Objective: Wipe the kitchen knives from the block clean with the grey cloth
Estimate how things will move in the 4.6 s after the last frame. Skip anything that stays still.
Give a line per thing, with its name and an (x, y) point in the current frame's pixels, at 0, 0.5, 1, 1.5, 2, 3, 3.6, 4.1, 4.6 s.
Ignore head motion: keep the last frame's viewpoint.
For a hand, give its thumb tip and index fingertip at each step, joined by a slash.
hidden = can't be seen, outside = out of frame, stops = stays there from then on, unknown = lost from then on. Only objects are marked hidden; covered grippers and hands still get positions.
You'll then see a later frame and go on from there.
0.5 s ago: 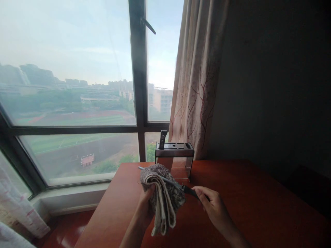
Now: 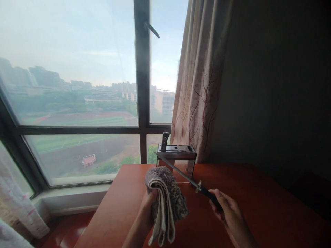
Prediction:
grey cloth: (167, 200) (170, 203) (162, 202) (153, 196) (154, 197) (156, 199) (146, 194) (147, 195) (151, 213)
black-handled sharpening steel: (190, 180) (168, 188) (163, 188) (164, 195) (165, 193) (162, 195) (173, 191) (179, 193) (186, 199)
right hand: (216, 191)/(207, 192) (184, 204)/(181, 199) (181, 212)/(176, 201) (185, 208)/(180, 202) (191, 202)/(184, 202) (190, 202)/(179, 205) (196, 201)/(193, 197) (207, 193)/(201, 195) (217, 190)/(215, 196)

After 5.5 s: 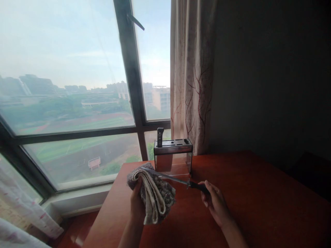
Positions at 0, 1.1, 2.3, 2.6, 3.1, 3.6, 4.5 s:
grey cloth: (153, 194) (169, 200) (147, 188) (151, 190) (168, 197) (151, 191) (142, 197)
black-handled sharpening steel: (178, 180) (168, 183) (170, 187) (171, 187) (166, 184) (167, 190) (178, 186)
left hand: (147, 179)/(151, 179) (169, 189)/(166, 184) (144, 179)/(143, 178) (147, 181)/(146, 178) (167, 185)/(164, 183) (147, 180)/(148, 178) (146, 186)/(144, 180)
right hand: (206, 182)/(199, 186) (189, 196)/(184, 194) (191, 199)/(187, 191) (196, 189)/(189, 194) (184, 201)/(181, 192) (194, 191)/(185, 201) (208, 183)/(203, 184)

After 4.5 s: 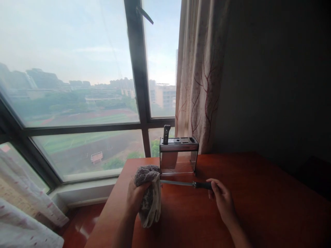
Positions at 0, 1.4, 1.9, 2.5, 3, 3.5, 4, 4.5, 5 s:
grey cloth: (149, 192) (148, 184) (150, 184) (151, 184) (166, 189) (174, 193) (170, 191) (160, 186) (174, 191)
black-handled sharpening steel: (183, 183) (174, 187) (170, 183) (169, 189) (169, 185) (171, 183) (170, 183) (170, 186) (170, 182)
left hand: (152, 182)/(150, 176) (136, 174)/(142, 171) unknown
right hand: (213, 182)/(208, 183) (198, 189)/(192, 193) (187, 204)/(184, 193) (194, 197)/(186, 199) (186, 204)/(182, 196) (191, 197)/(186, 193) (189, 197)/(184, 196) (198, 190)/(186, 194) (191, 197)/(189, 190)

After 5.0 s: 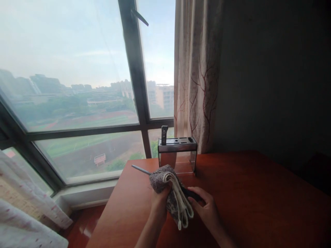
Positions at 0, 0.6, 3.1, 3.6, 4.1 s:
grey cloth: (172, 192) (175, 196) hidden (170, 186) (191, 183)
black-handled sharpening steel: (169, 183) (170, 184) (164, 181) (164, 178) (181, 182)
left hand: (170, 182)/(167, 179) (176, 188)/(170, 182) unknown
right hand: (189, 198)/(187, 190) (193, 188)/(189, 201) (196, 195)/(190, 186) unknown

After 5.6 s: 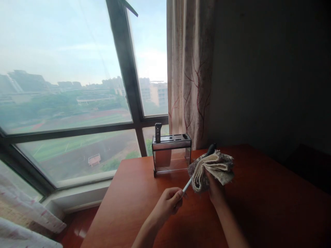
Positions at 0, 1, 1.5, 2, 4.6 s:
black-handled sharpening steel: (197, 172) (201, 180) (196, 177) (196, 175) (202, 174)
left hand: (183, 190)/(186, 200) (193, 199)/(192, 204) (188, 197)/(188, 204) (187, 196)/(186, 205) (186, 192)/(185, 202)
right hand: (205, 169)/(212, 161) (210, 170)/(207, 165) (205, 173)/(205, 173) (204, 173)/(206, 171) unknown

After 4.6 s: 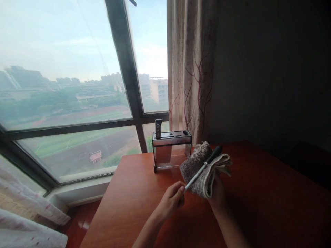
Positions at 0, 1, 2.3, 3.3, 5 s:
black-handled sharpening steel: (202, 169) (194, 168) (197, 166) (193, 169) (199, 174)
left hand: (185, 187)/(185, 196) (182, 184)/(186, 196) (182, 183)/(182, 193) (182, 184)/(184, 196) (189, 187)/(192, 202)

